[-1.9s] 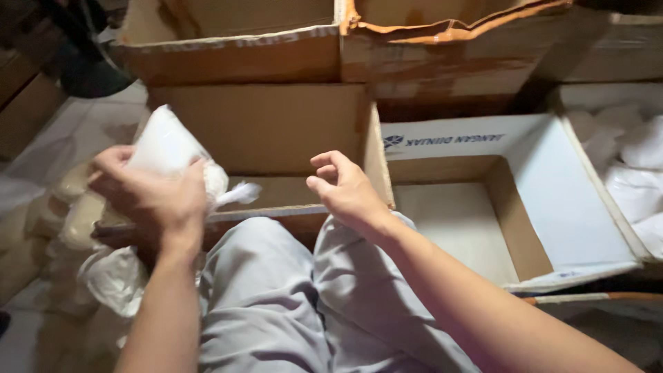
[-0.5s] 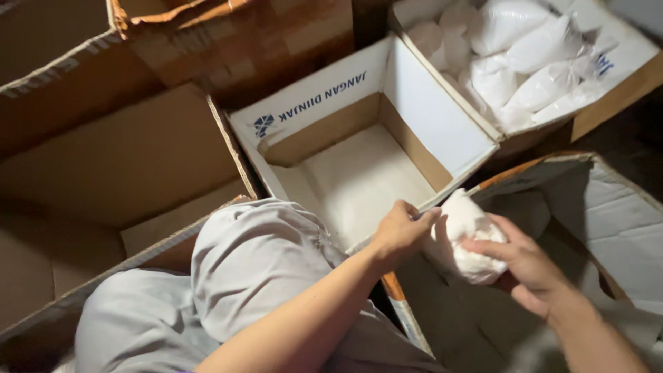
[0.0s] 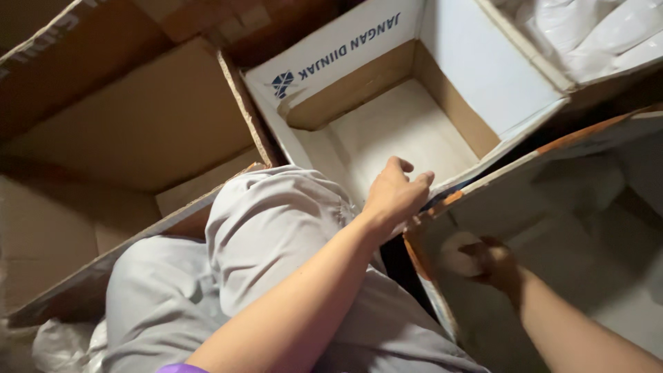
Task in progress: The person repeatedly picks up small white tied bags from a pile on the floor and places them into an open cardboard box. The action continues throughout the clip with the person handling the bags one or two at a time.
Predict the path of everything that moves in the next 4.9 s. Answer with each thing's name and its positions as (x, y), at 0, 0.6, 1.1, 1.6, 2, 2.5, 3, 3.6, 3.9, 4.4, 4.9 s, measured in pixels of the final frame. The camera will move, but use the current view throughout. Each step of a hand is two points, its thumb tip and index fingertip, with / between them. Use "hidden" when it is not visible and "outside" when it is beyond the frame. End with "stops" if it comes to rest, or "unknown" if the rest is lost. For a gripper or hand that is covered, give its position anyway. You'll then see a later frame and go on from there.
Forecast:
small white tied bag: (463, 256) hidden hidden hidden (493, 272) (516, 355) (493, 356) (489, 354) (496, 354) hidden hidden
left hand: (429, 173)/(404, 167) (424, 188)/(402, 177) (420, 179)/(395, 168) (421, 187)/(396, 174) (457, 198)/(433, 176) (496, 244)/(501, 210) (519, 325)/(539, 294) (484, 329)/(484, 314) (486, 327)/(486, 312) (497, 273)/(494, 240) (416, 216)/(408, 195)
right hand: (467, 252)/(469, 240) (431, 262)/(432, 250) (429, 256)/(433, 244) (426, 251)/(432, 239) (493, 277)/(505, 273) (521, 362)/(526, 364) (510, 366)/(506, 365) (498, 362)/(497, 359) (498, 359)/(498, 356) (528, 262)/(533, 255) (500, 199)/(508, 187)

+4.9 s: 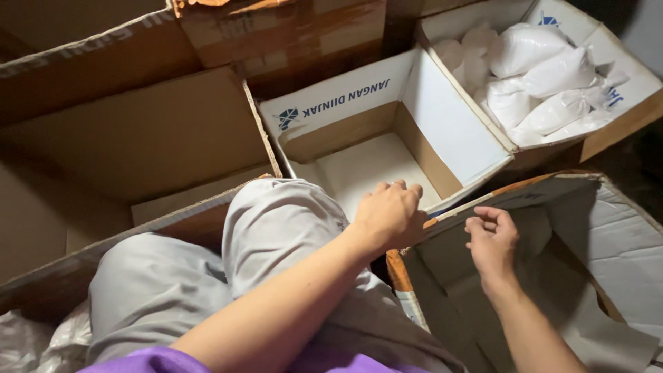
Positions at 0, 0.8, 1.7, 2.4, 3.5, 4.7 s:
small white tied bag: (70, 334) (70, 334) (70, 334) (70, 334) (89, 349) outside
left hand: (418, 218)/(411, 204) (303, 184)/(292, 169) (65, 277)/(53, 261) outside (87, 346)/(92, 361) outside
right hand: (471, 220)/(476, 211) (382, 188)/(397, 164) (172, 210)/(182, 174) (26, 325)/(24, 294) (72, 362)/(78, 335) outside

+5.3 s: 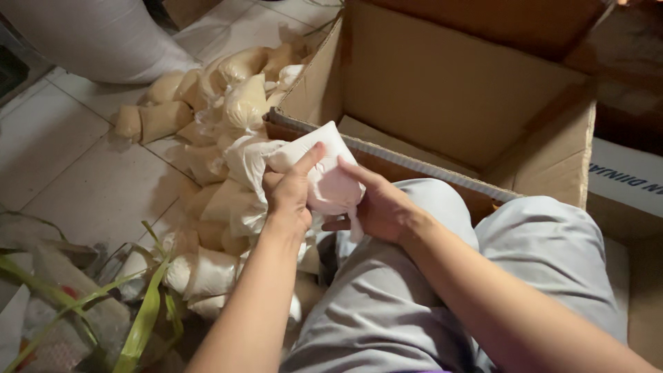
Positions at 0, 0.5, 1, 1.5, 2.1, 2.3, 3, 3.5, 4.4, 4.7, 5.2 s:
small white tied bag: (323, 171) (373, 157) (547, 161) outside outside outside outside outside outside outside outside
left hand: (320, 148)/(309, 145) (367, 120)/(359, 123) (521, 102)/(511, 113) outside/(661, 224) outside outside outside outside outside outside outside
right hand: (345, 160)/(320, 175) (392, 154)/(367, 154) (593, 173)/(548, 156) outside outside outside outside outside outside outside outside

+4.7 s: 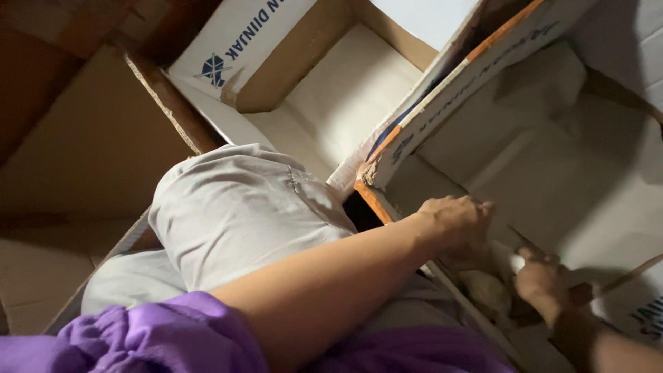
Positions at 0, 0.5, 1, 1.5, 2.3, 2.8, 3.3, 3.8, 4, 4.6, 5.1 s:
small white tied bag: (515, 264) (499, 265) (503, 264) (499, 263) (497, 268) hidden hidden hidden hidden hidden hidden
left hand: (489, 253)/(486, 217) (452, 277)/(458, 255) (451, 280)/(450, 263) (452, 270)/(443, 257) (445, 258)/(439, 247) (422, 223)/(418, 208) (264, 198)/(268, 166) (96, 303)/(66, 272) (66, 357)/(38, 331) outside/(15, 358) outside
right hand: (512, 263)/(534, 251) (511, 264)/(535, 263) (505, 271)/(526, 268) (501, 276)/(519, 271) (493, 273)/(505, 261) (466, 217)/(469, 201) (386, 171)/(385, 156) (79, 321)/(57, 273) (86, 347)/(56, 305) (53, 368)/outside outside

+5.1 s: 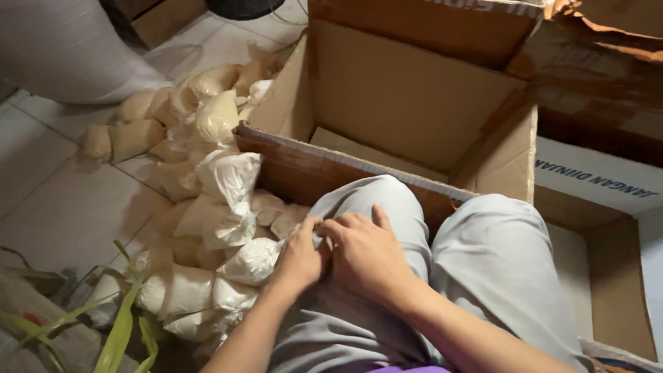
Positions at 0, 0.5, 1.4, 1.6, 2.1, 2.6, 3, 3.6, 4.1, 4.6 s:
small white tied bag: (252, 261) (259, 257) (273, 264) (279, 264) (273, 239) (288, 224) (295, 221) (301, 210) (289, 218) (301, 237)
left hand: (327, 239)/(319, 219) (288, 260)/(263, 245) (273, 264)/(267, 255) (269, 265)/(264, 259) (273, 233)/(263, 225) (283, 192)/(279, 189) (288, 180)/(281, 190) (307, 198)/(315, 201) (289, 200)/(296, 198) (304, 222)/(314, 219)
right hand: (334, 242)/(324, 231) (321, 250)/(315, 228) (320, 247)/(317, 229) (322, 246)/(318, 228) (312, 246)/(314, 219) (285, 254)/(292, 189) (290, 243)/(285, 197) (301, 215)/(304, 194) (305, 194)/(308, 184) (304, 202)/(298, 205)

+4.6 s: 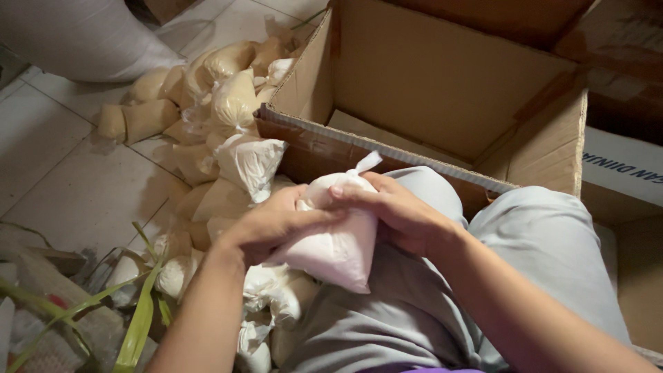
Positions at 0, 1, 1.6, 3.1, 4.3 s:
small white tied bag: (334, 230) (336, 214) (340, 211) (522, 274) outside
larger white tied bag: (252, 163) (255, 159) (242, 164) (419, 183) outside
left hand: (335, 212)/(342, 208) (273, 179)/(247, 143) (249, 173)/(230, 151) (364, 165)/(388, 163) outside
right hand: (338, 190)/(326, 192) (360, 175)/(345, 180) (366, 172)/(348, 177) (570, 212)/(501, 188) outside

